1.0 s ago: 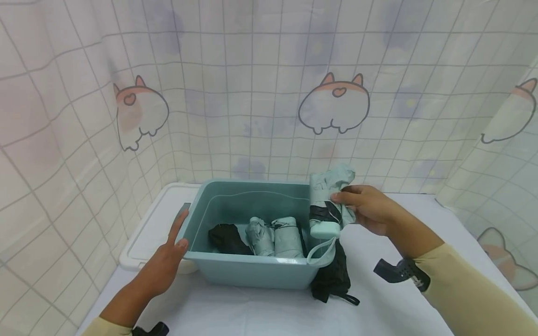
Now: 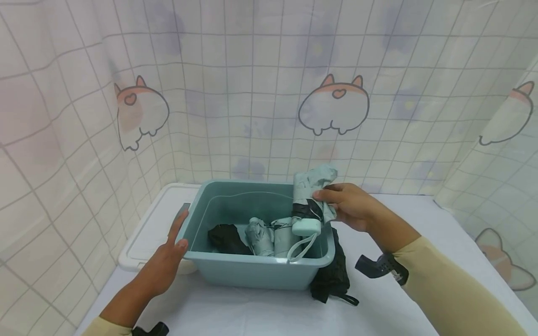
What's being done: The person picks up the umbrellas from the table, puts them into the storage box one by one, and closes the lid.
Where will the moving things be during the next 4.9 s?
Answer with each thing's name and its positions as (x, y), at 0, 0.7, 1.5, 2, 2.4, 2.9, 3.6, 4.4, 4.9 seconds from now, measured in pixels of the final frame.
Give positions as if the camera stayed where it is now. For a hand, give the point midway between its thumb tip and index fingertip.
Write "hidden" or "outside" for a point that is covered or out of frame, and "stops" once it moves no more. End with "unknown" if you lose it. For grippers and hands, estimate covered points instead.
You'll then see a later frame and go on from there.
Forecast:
mint green folded umbrella with black band: (309, 201) (295, 202) (281, 203) (275, 203) (269, 205) (248, 232) stops
right hand: (311, 192) (298, 191) (285, 194) (278, 194) (274, 194) (278, 196) (307, 194) (338, 209) (341, 233)

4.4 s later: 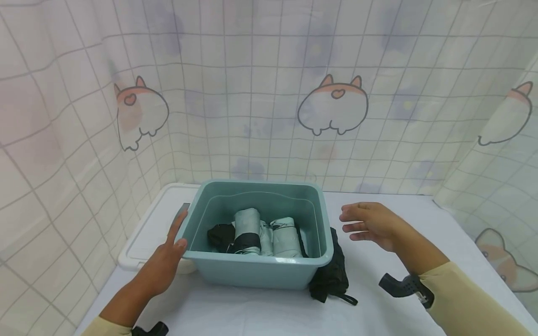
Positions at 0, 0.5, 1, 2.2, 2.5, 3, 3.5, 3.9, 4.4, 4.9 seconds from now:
black folded umbrella: (333, 272) (333, 272) (333, 272) (333, 270) (337, 263) (345, 249) (352, 239) (356, 232) (356, 220) (350, 212)
right hand: (337, 209) (340, 233) (333, 245) (329, 244) (336, 242) (344, 232) (352, 222) (356, 215) (355, 204) (348, 195)

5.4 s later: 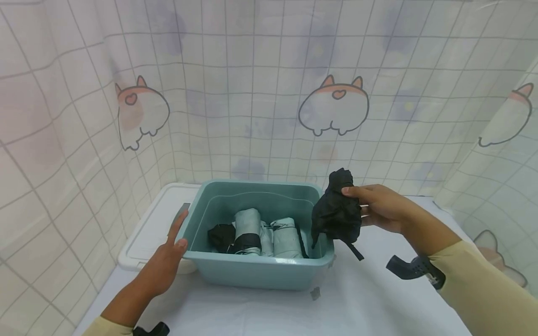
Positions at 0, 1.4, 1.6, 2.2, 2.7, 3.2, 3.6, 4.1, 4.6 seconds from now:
black folded umbrella: (338, 209) (272, 233) stops
left hand: (190, 221) (190, 221) (190, 221) (190, 221) (190, 221) (191, 221) (187, 221) (180, 217) (176, 218)
right hand: (337, 193) (318, 194) (321, 198) (323, 213) (319, 242) (320, 260) stops

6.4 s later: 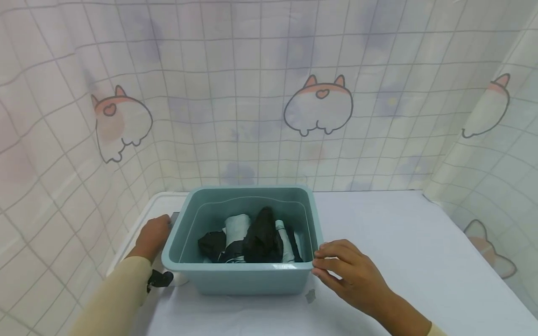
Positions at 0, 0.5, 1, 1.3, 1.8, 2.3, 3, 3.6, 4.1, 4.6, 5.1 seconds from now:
white box lid with gray handle: (163, 233) (162, 232) (161, 231) (158, 227) (152, 221) (146, 215) (135, 201) (126, 190) (125, 184) (144, 189) (160, 193)

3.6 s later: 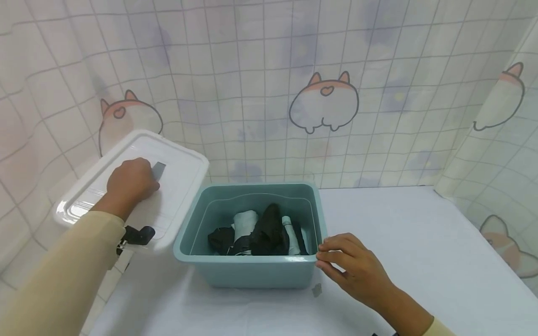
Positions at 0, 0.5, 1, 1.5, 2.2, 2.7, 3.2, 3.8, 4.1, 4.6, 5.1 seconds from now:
white box lid with gray handle: (140, 187) (138, 182) (155, 186) (171, 190) (185, 194) (192, 195) (200, 196) (210, 199) (213, 199) (222, 201) (229, 203)
left hand: (155, 183) (153, 180) (171, 178) (183, 182) (197, 183) (203, 183) (211, 185) (220, 188) (223, 189) (230, 192) (234, 197)

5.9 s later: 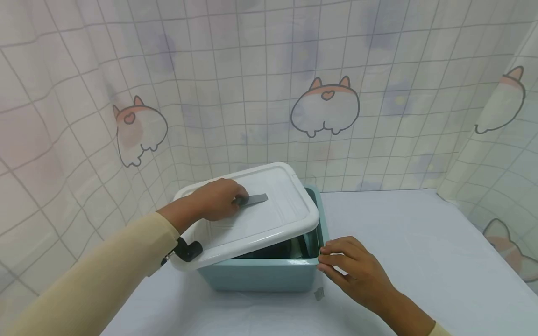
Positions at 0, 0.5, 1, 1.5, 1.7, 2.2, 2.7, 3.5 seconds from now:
white box lid with gray handle: (241, 209) (248, 211) (252, 212) (255, 214) (256, 215) (256, 217) stops
left hand: (244, 202) (249, 205) (254, 205) (257, 207) (258, 207) (259, 211) (256, 213) (227, 212)
right hand: (316, 259) (316, 253) (319, 247) (320, 247) (320, 248) (317, 251) (313, 256) (315, 257)

